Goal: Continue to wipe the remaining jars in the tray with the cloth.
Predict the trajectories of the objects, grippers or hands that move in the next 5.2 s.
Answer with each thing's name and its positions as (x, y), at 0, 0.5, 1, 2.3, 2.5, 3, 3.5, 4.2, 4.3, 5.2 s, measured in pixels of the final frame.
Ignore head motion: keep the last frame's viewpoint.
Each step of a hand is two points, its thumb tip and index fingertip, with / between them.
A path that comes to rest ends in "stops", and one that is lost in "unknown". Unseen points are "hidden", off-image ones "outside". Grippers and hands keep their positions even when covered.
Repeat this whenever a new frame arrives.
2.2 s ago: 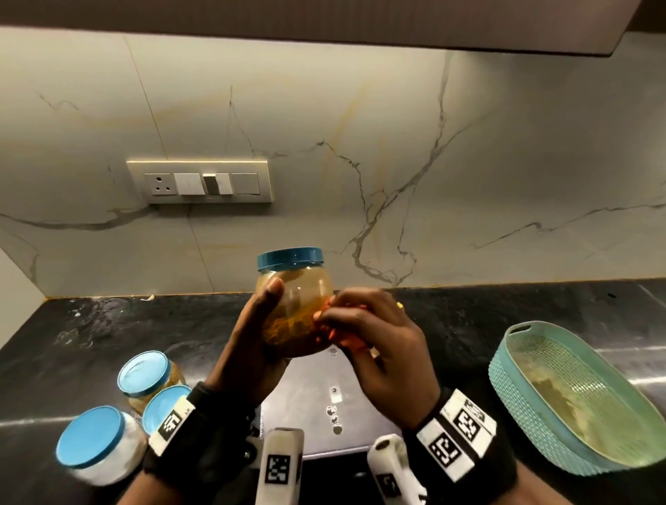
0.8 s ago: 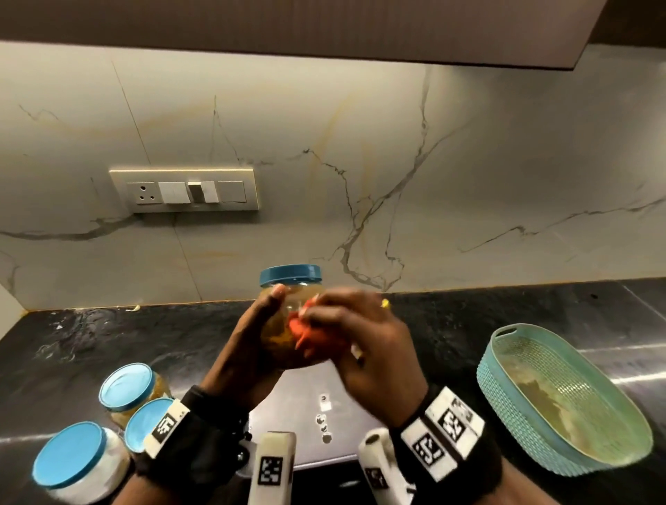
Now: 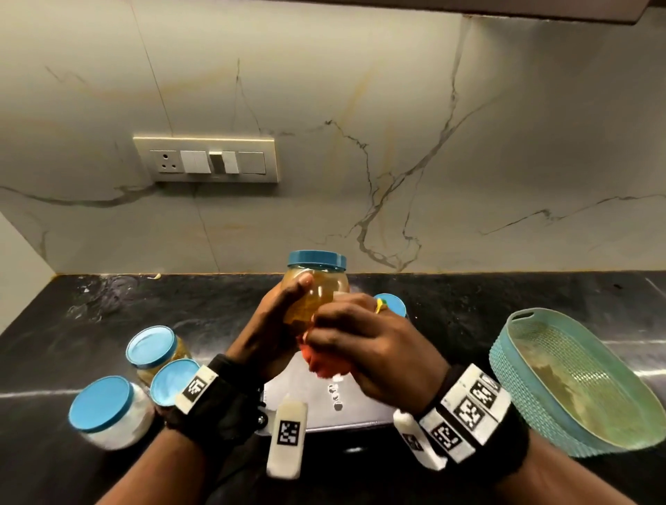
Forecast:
blue-lidded jar of yellow powder: (314, 297) (315, 290) (322, 306) (140, 483) (142, 466) (138, 450) stops
blue-lidded jar of brown spice: (390, 307) (390, 307) (390, 307) (390, 307) (390, 307) (390, 307) (390, 307) (392, 319) (396, 314) (341, 317)
orange cloth: (324, 356) (327, 342) (355, 322) (300, 377) (307, 380) (329, 374) (461, 366) (492, 363) (478, 353) (389, 289)
left hand: (313, 286)/(332, 276) (315, 280)/(329, 268) (324, 292)/(328, 277) (154, 484)/(118, 436) (156, 480)/(116, 432) (197, 409)/(156, 366) (394, 335)/(367, 283) (402, 331)/(381, 286) (411, 329)/(385, 274) (368, 348)/(342, 289)
right hand: (327, 349)/(309, 329) (331, 341)/(324, 316) (353, 328)/(349, 304) (290, 387)/(286, 379) (297, 390)/(294, 381) (319, 384)/(316, 373) (446, 371)/(446, 360) (478, 363)/(479, 355) (466, 357)/(466, 344) (404, 284)/(388, 264)

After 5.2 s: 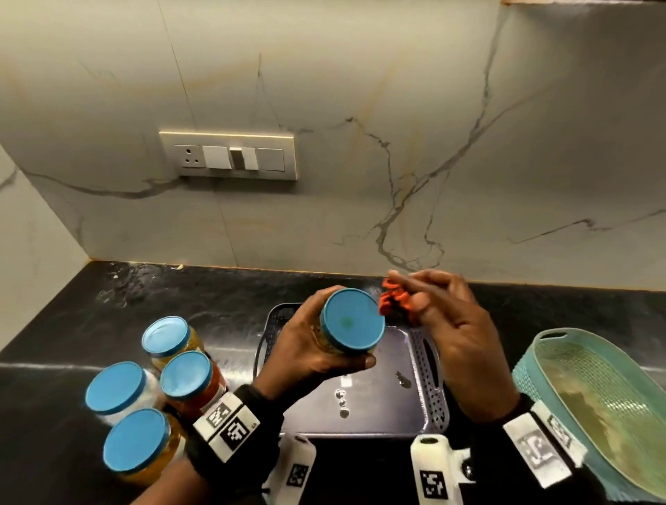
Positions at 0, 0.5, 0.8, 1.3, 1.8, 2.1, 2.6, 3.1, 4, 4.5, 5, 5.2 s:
blue-lidded jar of brown spice: (347, 324) (302, 321) (308, 337) (310, 321) (342, 315) (337, 310) (335, 317) (336, 316) (344, 350) (325, 355) (332, 350) (330, 322)
orange cloth: (396, 300) (318, 340) (305, 320) (320, 349) (373, 316) (348, 345) (364, 334) (358, 353) (330, 322) (346, 350) (394, 317) (385, 323)
left hand: (372, 359)/(350, 295) (329, 357)/(314, 292) (336, 362)/(328, 300) (335, 361)/(323, 296) (364, 357)/(353, 286) (362, 354)/(352, 284) (357, 355)/(343, 288) (360, 362)/(351, 291) (361, 382)/(358, 334) (356, 367)/(357, 313) (345, 351)/(348, 309) (337, 299)/(341, 284)
right hand: (412, 296)/(396, 273) (320, 354)/(306, 327) (315, 333)/(302, 310) (330, 355)/(313, 338) (379, 320)/(369, 301) (354, 343)/(340, 324) (371, 339)/(360, 320) (366, 349)/(350, 331) (345, 318)/(331, 317) (356, 343)/(340, 334) (391, 302)/(373, 298) (383, 309)/(372, 298)

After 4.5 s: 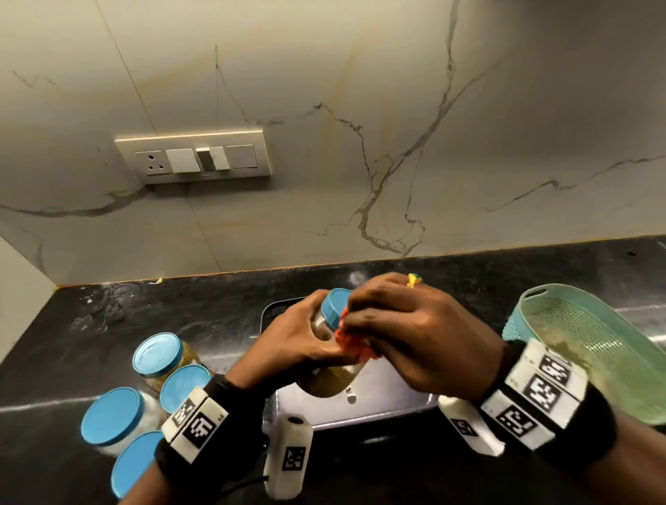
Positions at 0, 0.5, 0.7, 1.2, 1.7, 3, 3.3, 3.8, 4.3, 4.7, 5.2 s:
blue-lidded jar of brown spice: (331, 347) (338, 342) (331, 314) (328, 314) (316, 311) (357, 284) (370, 279) (400, 283) (395, 292) (387, 287) (403, 281)
orange cloth: (354, 338) (393, 299) (385, 306) (333, 280) (327, 310) (393, 254) (394, 291) (441, 253) (412, 300) (408, 289) (435, 258)
left hand: (365, 354)/(357, 301) (352, 340)/(347, 298) (337, 289)/(336, 274) (323, 276)/(341, 275) (319, 272)/(334, 281) (364, 266)/(366, 255) (379, 260)/(382, 252) (413, 262)/(405, 249) (408, 272)/(400, 262) (395, 266)/(390, 255) (409, 264)/(411, 251)
right hand: (363, 330)/(345, 324) (388, 285)/(370, 283) (382, 293)/(369, 284) (347, 288)/(333, 273) (341, 322)/(325, 313) (393, 256)/(384, 245) (403, 302)/(392, 292) (433, 259)/(427, 243) (417, 311)/(404, 301) (420, 299)/(409, 289) (435, 268)/(426, 247)

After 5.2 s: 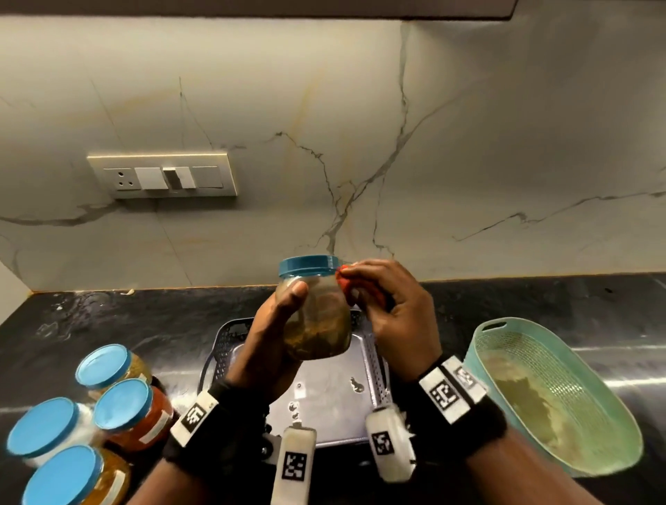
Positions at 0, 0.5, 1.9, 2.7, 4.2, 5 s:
blue-lidded jar of brown spice: (313, 307) (319, 314) (314, 310) (314, 308) (303, 309) (198, 342)
orange cloth: (358, 285) (340, 324) (330, 330) (333, 307) (328, 344) (234, 380)
left hand: (310, 290)/(332, 277) (327, 292)/(333, 286) (321, 288)/(328, 278) (317, 284)/(332, 274) (300, 288)/(310, 276) (198, 325)/(194, 304)
right hand: (360, 295)/(347, 274) (339, 332)/(326, 328) (335, 339)/(318, 334) (344, 317)/(332, 302) (332, 360)/(329, 344) (242, 390)/(235, 379)

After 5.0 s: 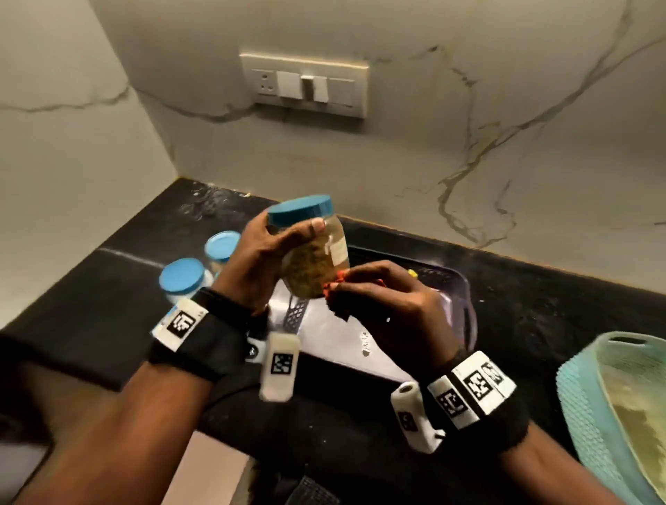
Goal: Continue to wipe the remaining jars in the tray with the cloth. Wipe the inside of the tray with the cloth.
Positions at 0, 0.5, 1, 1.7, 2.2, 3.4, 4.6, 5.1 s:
blue-lidded jar of brown spice: (309, 246) (102, 300) (146, 316) (139, 312) stops
orange cloth: (338, 287) (288, 301) (307, 295) (414, 277) (325, 269) (374, 374) (335, 392) (361, 376)
dark gray perforated plastic tray: (375, 318) (375, 318) (375, 318) (375, 318) (375, 313) (377, 314) (366, 312) (368, 301)
left hand: (318, 228)/(311, 211) (125, 309)/(94, 272) (148, 337)/(130, 295) (288, 276)/(285, 257) (297, 290)/(297, 288) (301, 285)/(305, 276) (297, 310)/(297, 302) (313, 275)/(298, 264)
right hand: (343, 298)/(339, 286) (290, 312)/(285, 294) (308, 301)/(303, 284) (417, 298)/(412, 260) (331, 270)/(332, 266) (389, 375)/(397, 375) (341, 385)/(350, 385) (370, 381)/(379, 378)

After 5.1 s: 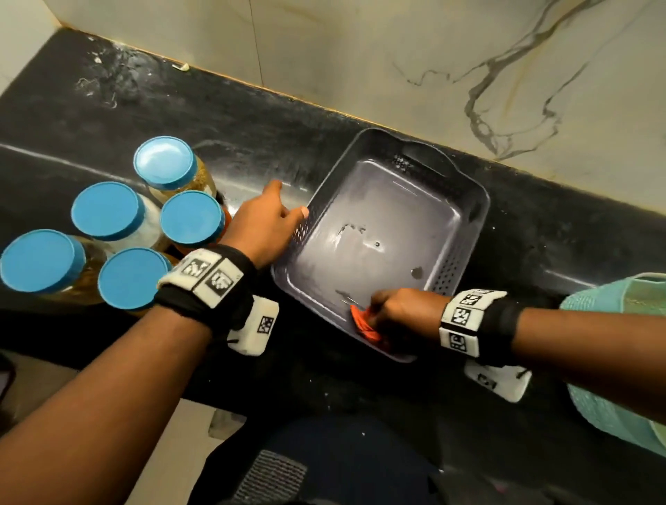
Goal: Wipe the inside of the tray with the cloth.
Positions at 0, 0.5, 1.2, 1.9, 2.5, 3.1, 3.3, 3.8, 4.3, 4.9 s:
orange cloth: (366, 324) (298, 312) (329, 318) (301, 276) (317, 278) (395, 233) (334, 220) (389, 190) (392, 190) (349, 236)
dark gray perforated plastic tray: (382, 244) (373, 252) (374, 255) (377, 266) (368, 255) (362, 251) (369, 247) (376, 249) (383, 255) (391, 245)
left hand: (306, 207)/(281, 188) (278, 273)/(248, 218) (283, 268)/(264, 217) (275, 267)/(276, 229) (272, 258)/(265, 228) (294, 281)/(258, 288) (265, 205)/(264, 198) (274, 214)/(279, 218) (280, 234)/(283, 234) (290, 246)/(287, 246)
right hand: (378, 331)/(386, 325) (302, 316)/(311, 310) (331, 306)/(329, 302) (314, 260)/(304, 261) (331, 283)/(328, 275) (399, 243)/(407, 241) (329, 235)/(344, 234) (398, 203)/(388, 201) (397, 214)/(401, 207) (354, 257)/(358, 249)

